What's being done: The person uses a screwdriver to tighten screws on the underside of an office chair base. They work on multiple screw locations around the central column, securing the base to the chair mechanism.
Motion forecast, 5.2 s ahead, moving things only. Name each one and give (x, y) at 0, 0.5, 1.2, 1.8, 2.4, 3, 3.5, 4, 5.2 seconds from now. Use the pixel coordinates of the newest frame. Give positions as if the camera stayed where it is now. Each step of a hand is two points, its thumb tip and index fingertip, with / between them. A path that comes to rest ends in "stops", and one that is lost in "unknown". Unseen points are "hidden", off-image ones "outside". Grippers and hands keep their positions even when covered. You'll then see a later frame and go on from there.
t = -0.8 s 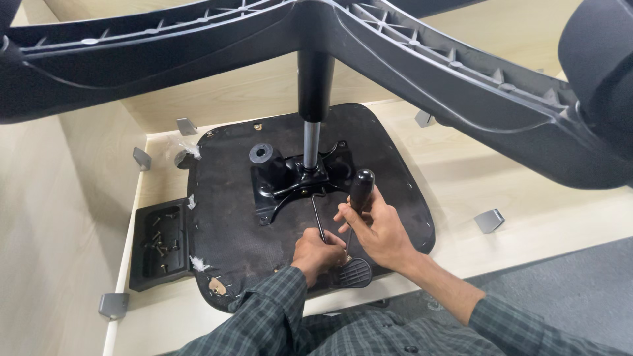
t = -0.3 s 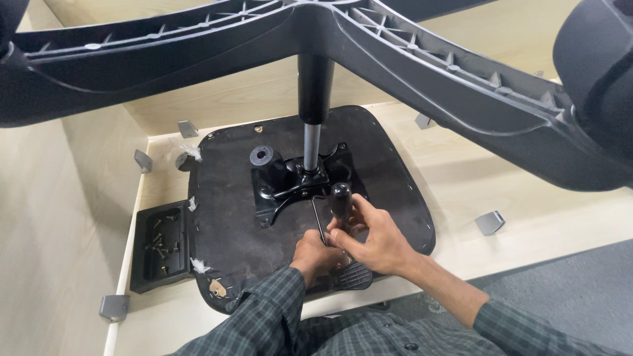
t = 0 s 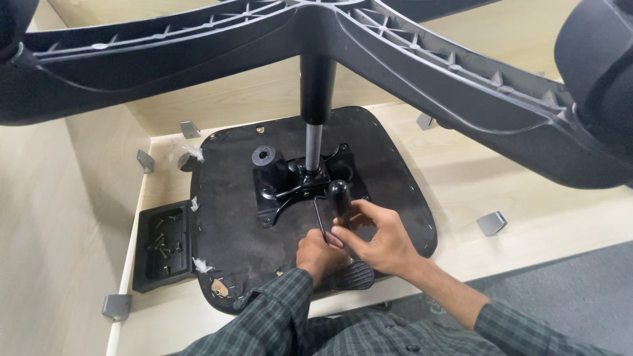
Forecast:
black-handled screwdriver: (342, 208) (356, 226) stops
left hand: (347, 260)/(335, 249) (350, 257)/(340, 246) (350, 256)/(336, 249) (346, 254)/(333, 247) (348, 247)/(330, 241) (347, 256)/(332, 243) (348, 244)/(330, 243) (348, 244)/(333, 244) (350, 248)/(342, 236)
right hand: (337, 229)/(338, 214) (352, 259)/(357, 247) stops

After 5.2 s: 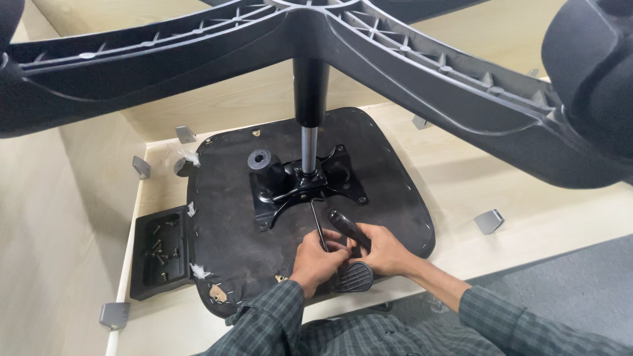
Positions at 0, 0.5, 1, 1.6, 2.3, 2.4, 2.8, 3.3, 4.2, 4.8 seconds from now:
black-handled screwdriver: (352, 232) (354, 232) (353, 231) (351, 231) (355, 226) (366, 211) (371, 205) (375, 212) (362, 219) (364, 217)
left hand: (347, 250)/(339, 238) (342, 247)/(331, 244) (346, 249)/(336, 247) (341, 247)/(327, 243) (334, 233)/(336, 237) (317, 225)/(333, 230) (334, 241)/(334, 243) (332, 238)/(335, 245) (334, 244)/(337, 247) (335, 243)/(338, 248)
right hand: (347, 265)/(354, 249) (348, 267)/(354, 250) (345, 264)/(354, 248) (344, 264)/(353, 249) (343, 247)/(355, 244) (348, 225)/(359, 231) (354, 206)/(357, 220) (355, 214)/(357, 225) (338, 231)/(346, 230) (338, 229)/(346, 229)

